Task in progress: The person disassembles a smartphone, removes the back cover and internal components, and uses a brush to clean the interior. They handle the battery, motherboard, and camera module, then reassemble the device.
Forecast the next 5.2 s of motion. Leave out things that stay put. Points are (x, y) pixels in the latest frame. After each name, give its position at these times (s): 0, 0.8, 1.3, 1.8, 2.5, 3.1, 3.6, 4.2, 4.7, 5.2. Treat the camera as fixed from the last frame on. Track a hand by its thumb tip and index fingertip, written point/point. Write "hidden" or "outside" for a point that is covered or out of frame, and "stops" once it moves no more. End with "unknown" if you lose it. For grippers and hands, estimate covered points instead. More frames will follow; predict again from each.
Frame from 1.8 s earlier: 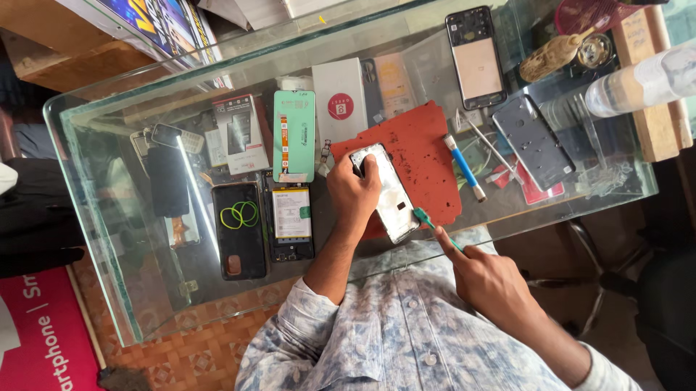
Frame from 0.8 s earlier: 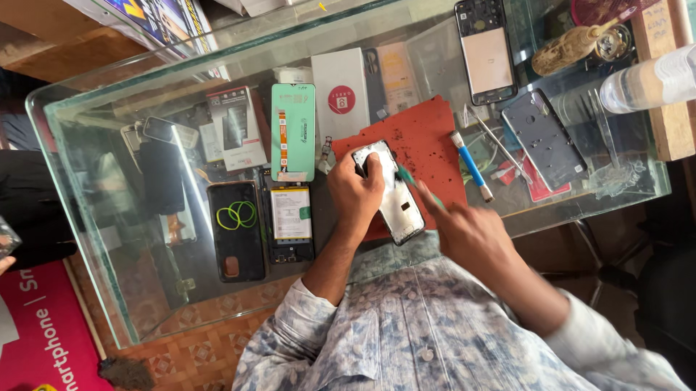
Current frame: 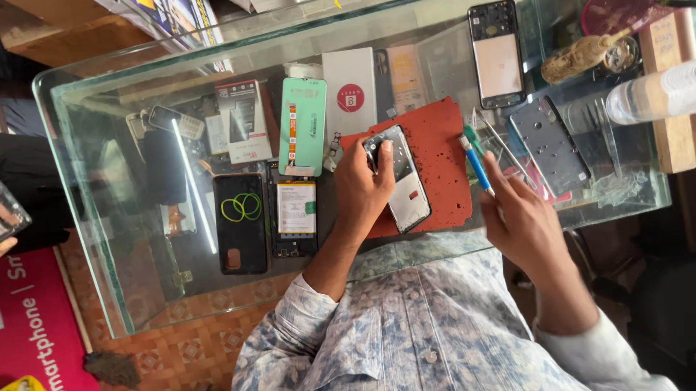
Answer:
silver and black phone chassis: (399, 180) (407, 181) (454, 160) (554, 121) (560, 118) (560, 131) stops
green toothbrush: (485, 159) (465, 161) (453, 163) (453, 163) (453, 163) (454, 144) (482, 161) stops
smartphone with orange flex cable: (11, 212) outside (15, 245) (364, 200) (298, 208) (319, 225) (256, 231) (218, 247) (233, 248) (285, 229)
left hand: (388, 143)/(377, 141) outside outside (354, 212)/(359, 193) (286, 219)/(294, 195) (303, 233)/(313, 209) (247, 245)/(254, 203) (211, 259)/(215, 217) (225, 255)/(237, 227) (275, 232)/(284, 220)
right hand: (483, 202)/(486, 162) (405, 184)/(404, 174) (452, 165)/(457, 150) (579, 141)/(589, 117) (556, 154)/(568, 119) (448, 168)/(454, 142) (355, 143)/(340, 129) (315, 199)/(300, 197) (340, 192)/(322, 193) (345, 204)/(321, 181)

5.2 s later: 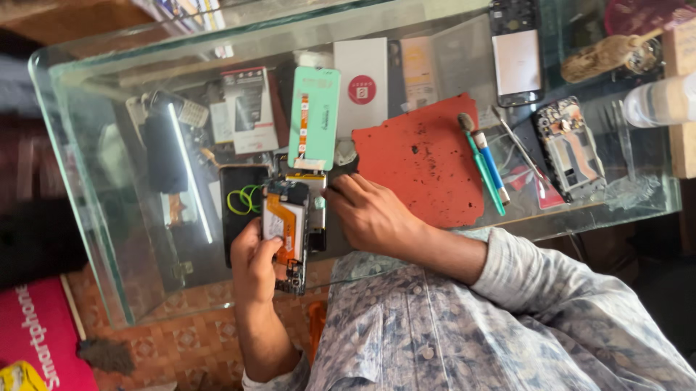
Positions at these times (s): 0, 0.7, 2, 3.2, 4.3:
green toothbrush: (485, 174) (485, 174) (485, 174) (483, 163) (501, 166)
smartphone with orange flex cable: (285, 236) (279, 231) (267, 241) (371, 187) (330, 201)
white and yellow phone battery: (313, 200) (313, 200) (302, 212) (574, 150) (574, 150)
small black SIM tray: hidden (552, 97) (510, 60) stops
left hand: (274, 238)/(284, 225) (268, 234)/(280, 219) (253, 245)/(269, 223) (362, 195)/(366, 176) (316, 209)/(321, 183)
right hand: (347, 213)/(324, 190) (558, 108)/(565, 98) (312, 243)/(290, 185) (492, 167)/(507, 150) outside

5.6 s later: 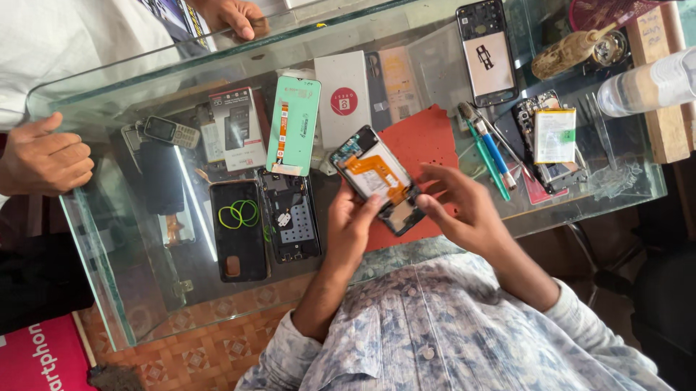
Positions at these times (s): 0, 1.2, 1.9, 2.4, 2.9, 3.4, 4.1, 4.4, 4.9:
smartphone with orange flex cable: (380, 180) (386, 194) (393, 186) stops
black phone midframe: (291, 215) (291, 215) (291, 215) (282, 224) (362, 198) (403, 204) (401, 205) (397, 204) (377, 193)
left hand: (374, 198)/(374, 184) (331, 210)/(279, 189) (309, 225)/(252, 209) (307, 231)/(248, 216) (384, 225)/(323, 187) (414, 229)/(378, 182) (391, 188)/(407, 182) (382, 185)/(402, 179) (356, 174)/(383, 162)
right hand: (422, 197)/(423, 167) (418, 191)/(423, 171) (317, 200)/(299, 168) (337, 204)/(329, 168) (384, 209)/(385, 180) (427, 199)/(428, 188) (428, 211)/(420, 203) (420, 211)/(419, 210) (431, 209)/(434, 205)

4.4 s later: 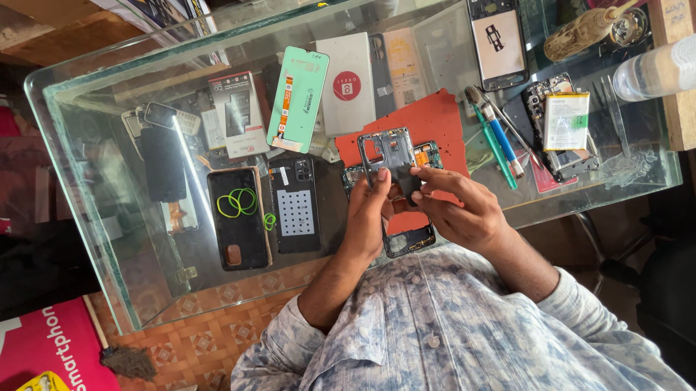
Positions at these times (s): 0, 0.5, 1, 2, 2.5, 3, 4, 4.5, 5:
black phone midframe: (397, 192) (376, 181) (342, 164) (372, 162) (383, 165) (384, 165) (397, 176) (394, 170) (393, 170)
left hand: (382, 173)/(403, 166) (355, 161)/(383, 149) (336, 170)/(343, 133) (407, 187)/(374, 139) (416, 190)/(415, 176) (416, 186)/(414, 172) (369, 201)/(343, 174) (422, 207)/(407, 169) (422, 194)/(422, 167)
right hand: (420, 199)/(418, 198) (431, 196)/(435, 192) (447, 196)/(444, 188) (444, 180)/(439, 178) (450, 186)/(440, 182) (445, 190)/(441, 177) (452, 179)/(446, 163) (446, 175)/(444, 158) (446, 174)/(444, 152)

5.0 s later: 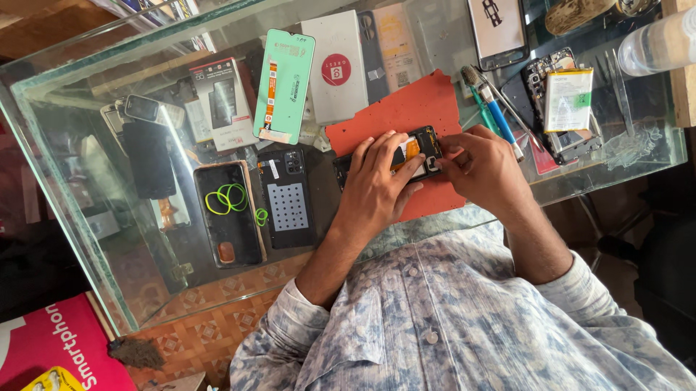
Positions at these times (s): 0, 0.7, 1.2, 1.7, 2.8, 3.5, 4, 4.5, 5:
smartphone with orange flex cable: (389, 160) (389, 161) (391, 160) (391, 160) (402, 156) (390, 154) (365, 161) (366, 195) (385, 185)
black phone midframe: (389, 159) (389, 160) (390, 159) (391, 159) (401, 155) (392, 150) (372, 154) (377, 183) (396, 172)
left hand: (420, 183)/(419, 155) (424, 179)/(425, 151) (419, 180)/(413, 136) (420, 178)/(418, 140) (408, 163)/(411, 137) (380, 162)/(381, 134) (347, 165)/(356, 142) (375, 194)/(381, 171) (397, 204)/(382, 156)
right hand: (444, 161)/(442, 138) (444, 161)/(445, 150) (442, 151)/(433, 127) (443, 143)/(430, 129) (440, 161)/(430, 141) (432, 151)/(435, 145) (399, 154)/(394, 145) (405, 188)/(403, 162) (425, 174)/(428, 164)

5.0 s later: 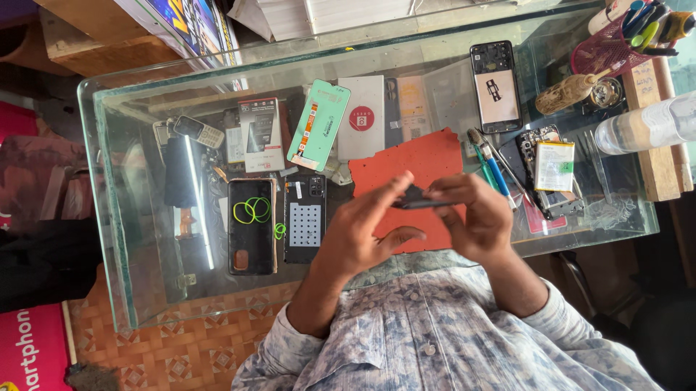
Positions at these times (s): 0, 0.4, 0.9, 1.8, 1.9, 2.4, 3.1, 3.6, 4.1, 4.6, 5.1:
smartphone with orange flex cable: (413, 201) (407, 203) (401, 200) (408, 218) (411, 222) (416, 219) (411, 215) (406, 211) (399, 210) (394, 196) (406, 202)
black phone midframe: (413, 201) (407, 203) (401, 200) (408, 218) (411, 222) (416, 219) (411, 215) (406, 211) (399, 210) (394, 196) (406, 202)
left hand: (412, 229)/(404, 185) (386, 218)/(399, 199) (385, 213)/(388, 195) (395, 226)/(405, 205) (397, 231)/(411, 212) (411, 228)/(416, 207) (420, 227)/(406, 198) (375, 221)/(381, 205) (380, 219)/(392, 204) (392, 186)/(374, 159) (401, 173)/(404, 175)
right hand: (437, 207)/(441, 197) (440, 208)/(441, 188) (427, 200)/(428, 193) (432, 220)/(432, 205) (431, 230)/(430, 207) (434, 221)/(440, 206) (433, 212)/(437, 206) (437, 221)/(439, 200) (427, 222)/(412, 212) (421, 207)/(430, 182) (432, 188)/(393, 206)

